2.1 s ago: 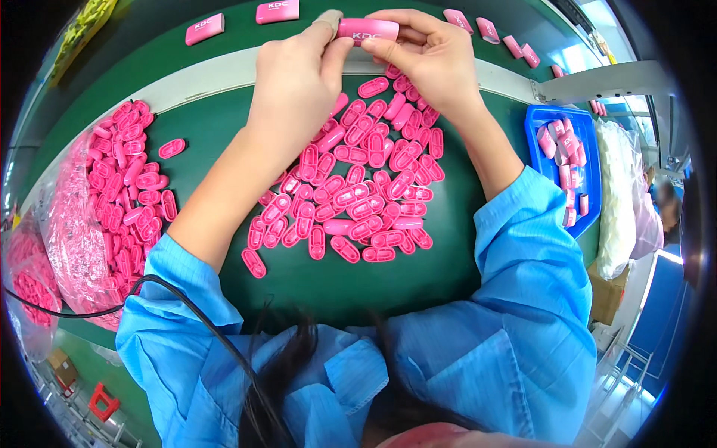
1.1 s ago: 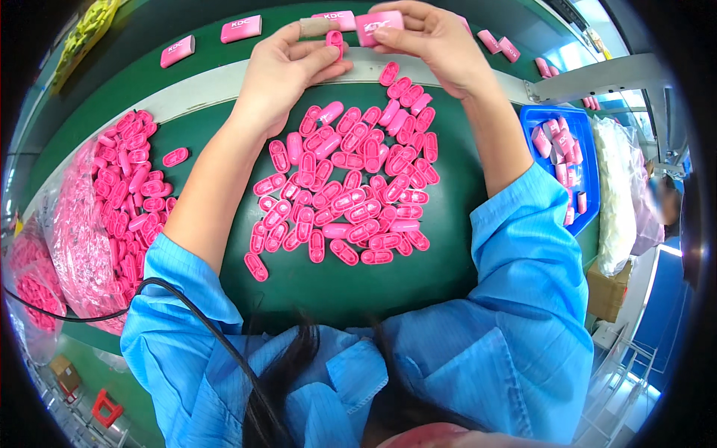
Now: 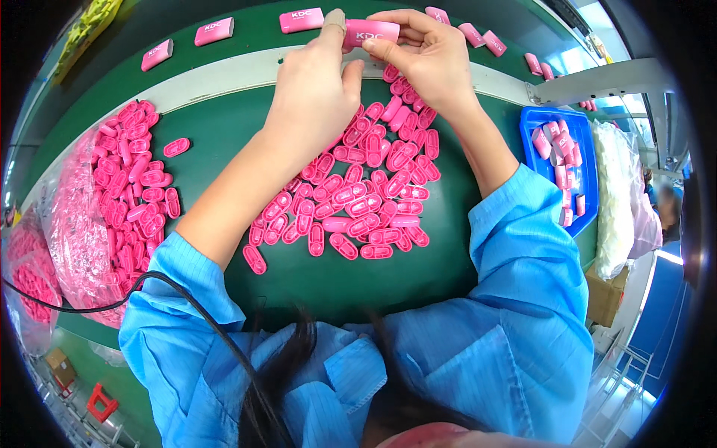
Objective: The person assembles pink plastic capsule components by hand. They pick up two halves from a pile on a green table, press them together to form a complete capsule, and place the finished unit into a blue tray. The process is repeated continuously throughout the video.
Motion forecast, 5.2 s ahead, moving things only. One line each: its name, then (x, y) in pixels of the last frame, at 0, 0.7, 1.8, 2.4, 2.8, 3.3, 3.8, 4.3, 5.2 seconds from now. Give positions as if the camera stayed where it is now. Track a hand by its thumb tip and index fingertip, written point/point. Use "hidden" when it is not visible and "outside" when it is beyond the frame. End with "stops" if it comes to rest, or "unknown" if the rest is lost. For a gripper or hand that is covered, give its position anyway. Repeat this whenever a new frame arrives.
pink KDC casing: (372, 34) (311, 17) stops
pink KDC casing: (437, 16) (429, 24) (372, 34) (348, 8) stops
pink KDC casing: hidden hidden (461, 29) (417, 18) (426, 34) (368, 31) (370, 32) (361, 37) (210, 46)
pink KDC casing: hidden hidden hidden hidden hidden (424, 13) (424, 13) (424, 13) (373, 34)
pink oval cap: hidden (361, 52) (345, 32) hidden hidden hidden hidden hidden hidden
pink oval cap: hidden hidden hidden hidden (356, 51) (336, 31) (342, 30) (339, 36) hidden
left hand: (351, 63)/(339, 21) (370, 58)/(376, 33) (343, 58)/(344, 40) (318, 110)/(352, 100) (363, 49)/(359, 43) (338, 35)/(341, 29) (342, 37)/(337, 26) (338, 60)/(330, 29) (344, 43)/(346, 26)
right hand: (369, 42)/(368, 22) (430, 22)/(437, 15) (375, 44)/(375, 27) (418, 5)/outside (419, 28)/(423, 18) (371, 33)/(361, 27) (375, 39)/(367, 25) (368, 40)/(363, 30) (374, 37)/(369, 23)

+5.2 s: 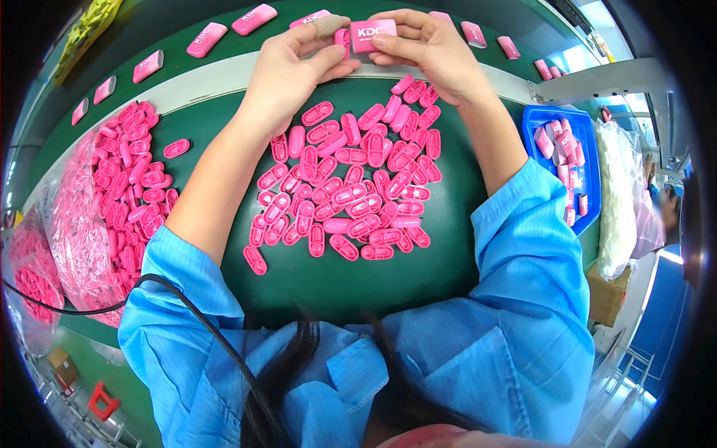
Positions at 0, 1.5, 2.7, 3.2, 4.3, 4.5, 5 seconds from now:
pink KDC casing: (373, 35) (328, 20) (175, 55) stops
pink KDC casing: (441, 18) hidden (358, 39) (346, 28) (294, 17) stops
pink KDC casing: (473, 34) (473, 34) (473, 34) hidden (359, 39) (361, 35) (354, 36)
pink KDC casing: (509, 47) (509, 47) (509, 47) (509, 47) (509, 47) (509, 47) (441, 23)
pink oval cap: (342, 41) (312, 25) hidden hidden hidden hidden hidden
left hand: (345, 44)/(346, 26) (328, 73)/(317, 40) (337, 41)/(328, 19) (328, 50)/(315, 11) (337, 43)/(332, 23) (336, 43)/(333, 28) (346, 63)/(334, 33)
right hand: (375, 37)/(369, 23) (336, 24)/(335, 14) (369, 43)/(368, 28) (352, 33)/(351, 23) (365, 40)/(358, 27) stops

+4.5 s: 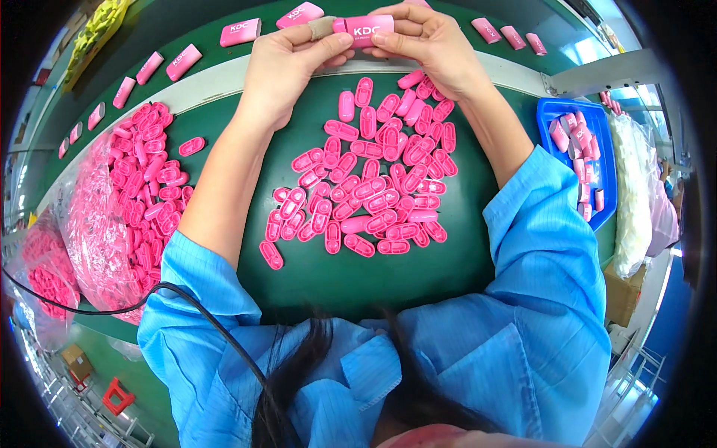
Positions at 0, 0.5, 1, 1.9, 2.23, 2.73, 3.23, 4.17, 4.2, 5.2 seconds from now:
pink KDC casing: (370, 30) (362, 31) (312, 18) stops
pink KDC casing: (417, 3) (402, 6) (392, 8) (376, 39) (367, 39) (340, 17) stops
pink KDC casing: (485, 30) (485, 30) (485, 30) (485, 30) (485, 30) (429, 21) (397, 34) (375, 38) (373, 40) (349, 12)
pink KDC casing: (512, 37) (512, 37) (512, 37) (512, 37) (512, 37) (512, 37) (512, 37) (512, 37) (512, 37) (403, 21)
pink oval cap: (364, 92) (364, 92) (365, 85) (348, 38) (341, 38) hidden hidden hidden hidden hidden
pink oval cap: hidden hidden hidden hidden hidden hidden (369, 91) (349, 37) (348, 38) hidden
left hand: (346, 39)/(342, 24) (357, 58)/(343, 29) (372, 89)/(363, 73) (354, 50)/(348, 25) (358, 52)/(344, 41) (361, 115)/(330, 101) (367, 96)/(357, 82) (353, 51)/(340, 33) (354, 54)/(341, 34) (369, 67)/(360, 52)
right hand: (377, 37)/(367, 20) (372, 35)/(365, 19) (388, 4)/(396, 4) (383, 45)/(379, 29) (376, 47)/(371, 28) outside (400, 26)/(404, 21) (386, 43)/(383, 26) (385, 44)/(382, 27) (404, 16)/(400, 1)

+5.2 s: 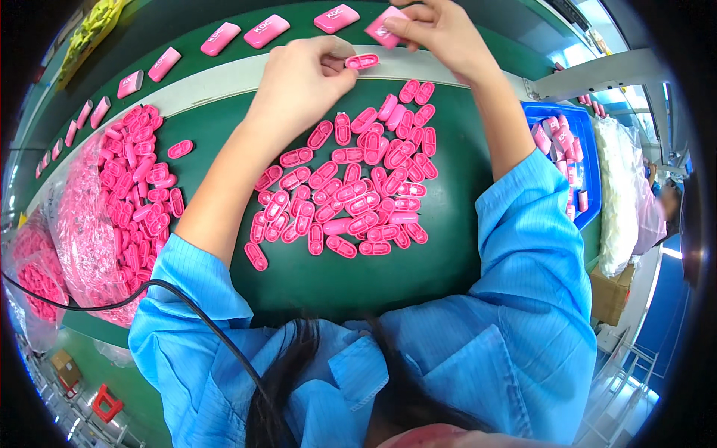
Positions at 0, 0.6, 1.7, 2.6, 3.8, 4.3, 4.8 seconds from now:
pink KDC casing: (388, 27) (366, 41) (268, 26) stops
pink KDC casing: hidden hidden (403, 13) (379, 43) (371, 35) (376, 15) (376, 15)
pink oval cap: (361, 62) (338, 36) hidden hidden hidden hidden hidden
pink oval cap: hidden hidden (329, 108) (349, 36) (353, 35) hidden hidden
pink oval cap: hidden hidden hidden (294, 138) hidden (293, 138) (349, 59)
left hand: (354, 73)/(346, 58) (343, 46)/(335, 30) (340, 110)/(333, 94) (350, 42)/(350, 28) (357, 58)/(339, 21) (297, 148)/(301, 129) (363, 42)/(361, 34)
right hand: (389, 22)/(387, 7) (371, 48)/(366, 33) (398, 10)/(405, 8) (381, 46)/(379, 35) (379, 38)/(378, 24) (303, 253)/(288, 243) (323, 147)/(311, 133)

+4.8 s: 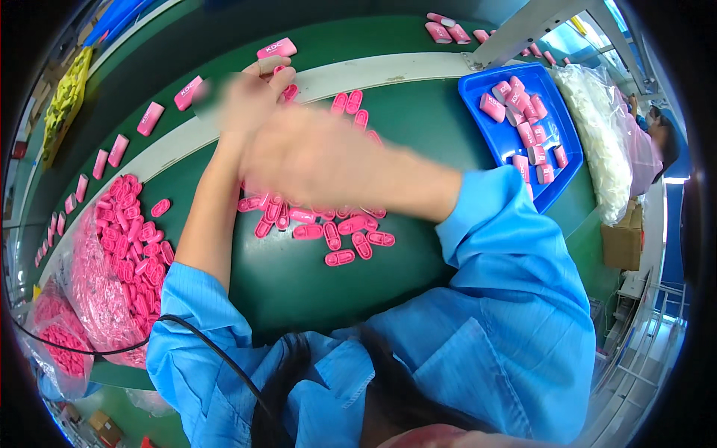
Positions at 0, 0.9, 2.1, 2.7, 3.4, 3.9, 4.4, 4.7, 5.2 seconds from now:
pink KDC casing: hidden (310, 45) (275, 63) (241, 60) stops
pink KDC casing: hidden (383, 38) (383, 38) (386, 40) (278, 66) (271, 71) (270, 58) (261, 56) (261, 56)
pink KDC casing: hidden (401, 33) (401, 33) (401, 33) (401, 33) (401, 33) (401, 33) (365, 35) (289, 62)
pink oval cap: (287, 90) (297, 69) (270, 63) hidden hidden hidden hidden hidden hidden
left hand: (290, 73)/(289, 65) (297, 77)/(296, 63) (272, 82)/(256, 57) (288, 110)/(294, 83) (276, 70)/(275, 58) (279, 78)/(268, 61) (273, 84)/(254, 52) (302, 126)/(298, 101) (286, 85)/(282, 70)
right hand: (270, 181)/(257, 172) (324, 42)/(316, 41) (297, 64)/(294, 47) (380, 22)/(380, 6) (304, 56)/(298, 51) (304, 64)/(300, 51) (296, 48)/(294, 41) (352, 13)/outside (308, 58)/(302, 47)

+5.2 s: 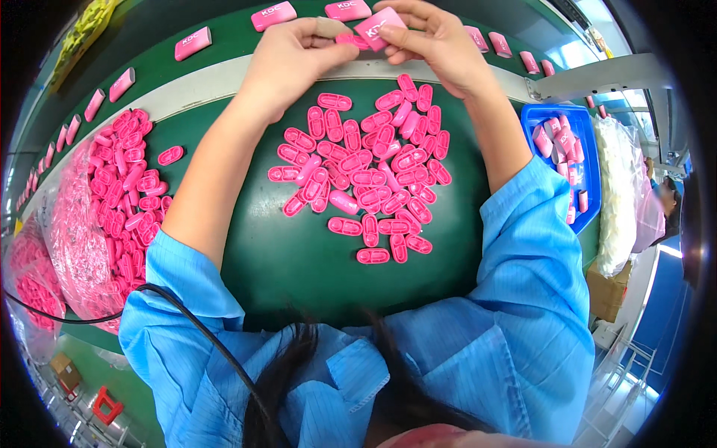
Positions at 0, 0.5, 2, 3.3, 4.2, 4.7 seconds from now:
pink KDC casing: (381, 28) (376, 32) (273, 16) stops
pink KDC casing: (476, 39) (476, 39) (390, 26) (362, 33) (337, 17) (337, 17)
pink KDC casing: (500, 44) (500, 44) hidden hidden (373, 40) (372, 37)
pink oval cap: (352, 41) (345, 28) hidden hidden hidden hidden
left hand: (352, 53)/(348, 36) (346, 40)/(343, 22) (347, 42)/(349, 27) (346, 53)/(336, 22) (344, 39)/(344, 25) (345, 38)/(342, 28)
right hand: (384, 32)/(377, 19) (377, 39)/(371, 26) (394, 20)/(390, 14) (367, 35)/(362, 18) (376, 42)/(370, 29) (375, 40)/(369, 25)

